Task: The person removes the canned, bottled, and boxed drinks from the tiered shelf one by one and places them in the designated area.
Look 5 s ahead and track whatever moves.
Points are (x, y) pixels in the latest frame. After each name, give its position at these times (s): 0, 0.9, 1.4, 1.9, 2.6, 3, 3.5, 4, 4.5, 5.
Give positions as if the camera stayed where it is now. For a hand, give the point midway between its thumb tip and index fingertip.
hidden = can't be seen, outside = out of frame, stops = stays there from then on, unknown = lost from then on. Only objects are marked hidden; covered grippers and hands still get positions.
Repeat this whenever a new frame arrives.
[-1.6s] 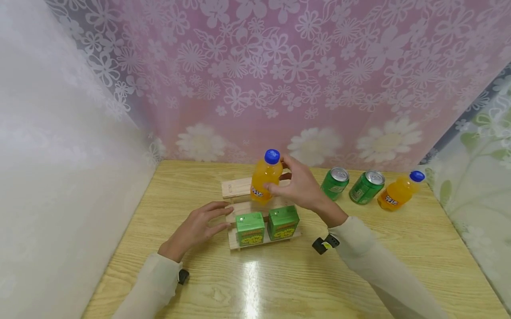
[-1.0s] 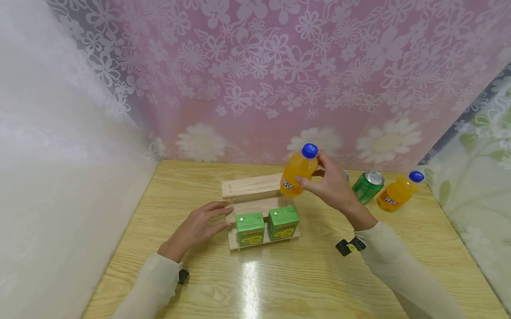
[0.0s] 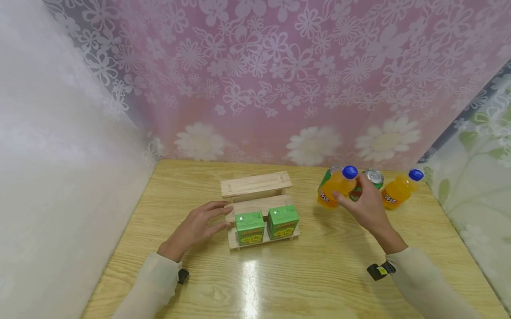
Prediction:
orange Fanta bottle with blue cap: (336, 188) (341, 200) stops
green lemon tea carton: (283, 222) (283, 222) (283, 222) (283, 222) (283, 222) (283, 222) (283, 222) (282, 222) (285, 220) (293, 215)
right hand: (344, 185) (350, 198) (350, 199) (355, 189) (334, 187) (309, 198) (292, 213) (292, 214) (295, 213) (304, 207)

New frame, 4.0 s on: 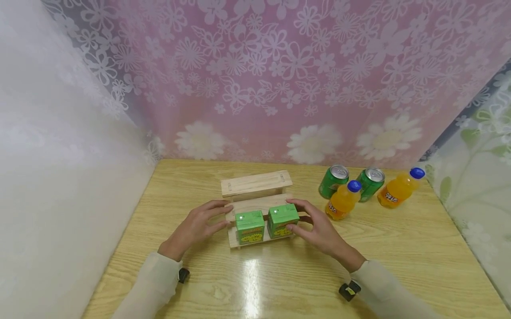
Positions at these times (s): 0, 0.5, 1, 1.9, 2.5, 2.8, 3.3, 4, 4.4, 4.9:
green lemon tea carton: (283, 221) (285, 219) (293, 214) (328, 194) (361, 189) (380, 188) (395, 188) (388, 196) (379, 202) (372, 206)
right hand: (292, 213) (295, 212) (305, 206) (343, 187) (379, 183) (398, 181) (414, 182) (404, 192) (395, 197) (387, 201)

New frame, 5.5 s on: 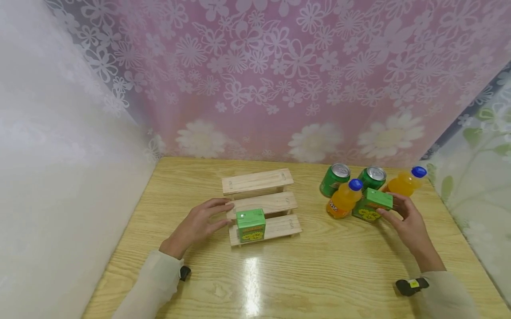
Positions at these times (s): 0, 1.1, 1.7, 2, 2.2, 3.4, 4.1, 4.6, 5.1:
green lemon tea carton: (251, 225) (251, 225) (251, 225) (251, 225) (251, 225) (250, 226) (251, 226) (261, 219) (284, 210)
right hand: (386, 201) (393, 186) (368, 178) (346, 183) (327, 190) (264, 218) (262, 219) (273, 212) (297, 205)

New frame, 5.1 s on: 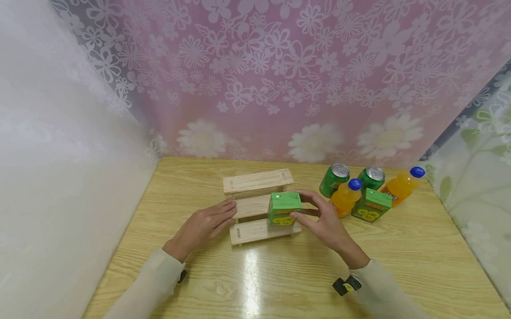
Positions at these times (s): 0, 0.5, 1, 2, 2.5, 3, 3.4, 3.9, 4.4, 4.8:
green lemon tea carton: (284, 209) (305, 201) (329, 189) (399, 177) (423, 185) (429, 196) (422, 203) (412, 210) (406, 213) (404, 214)
right hand: (297, 204) (321, 196) (346, 183) (422, 174) (446, 183) (451, 195) (443, 204) (432, 212) (424, 213) (422, 213)

